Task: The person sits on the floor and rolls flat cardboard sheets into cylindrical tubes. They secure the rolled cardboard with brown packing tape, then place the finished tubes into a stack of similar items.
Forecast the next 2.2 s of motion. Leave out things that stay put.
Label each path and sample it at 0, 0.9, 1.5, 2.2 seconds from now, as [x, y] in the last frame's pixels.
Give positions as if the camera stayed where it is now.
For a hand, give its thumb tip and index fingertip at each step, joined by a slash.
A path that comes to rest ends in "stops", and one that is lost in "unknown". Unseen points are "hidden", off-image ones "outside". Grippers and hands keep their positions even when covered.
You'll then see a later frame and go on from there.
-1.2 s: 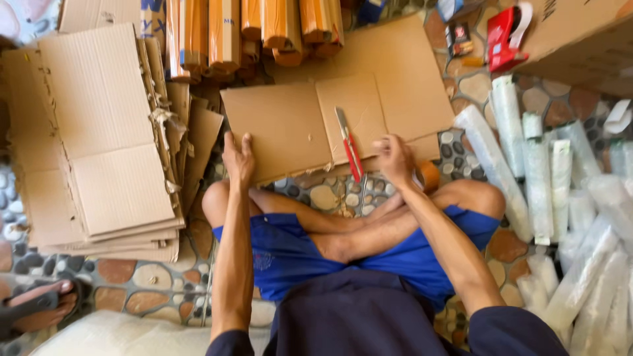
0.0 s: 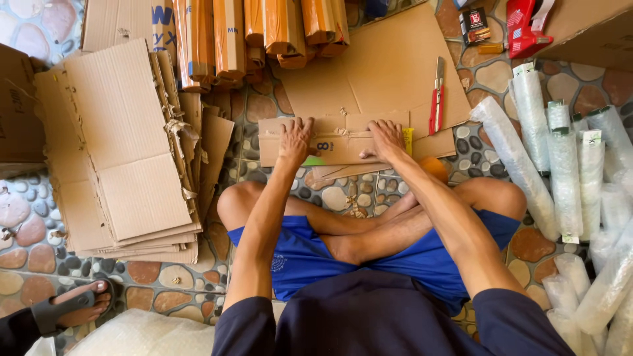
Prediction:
long white bubble-wrapped item: [516, 166] [516, 166] [516, 166] [506, 139]
left hand: [313, 151]/[313, 125] [307, 147]/[307, 138] [289, 164]/[283, 155] [330, 165]/[328, 142]
right hand: [362, 158]/[366, 134] [365, 142]/[370, 135] [353, 168]/[358, 149] [494, 148]/[514, 128]

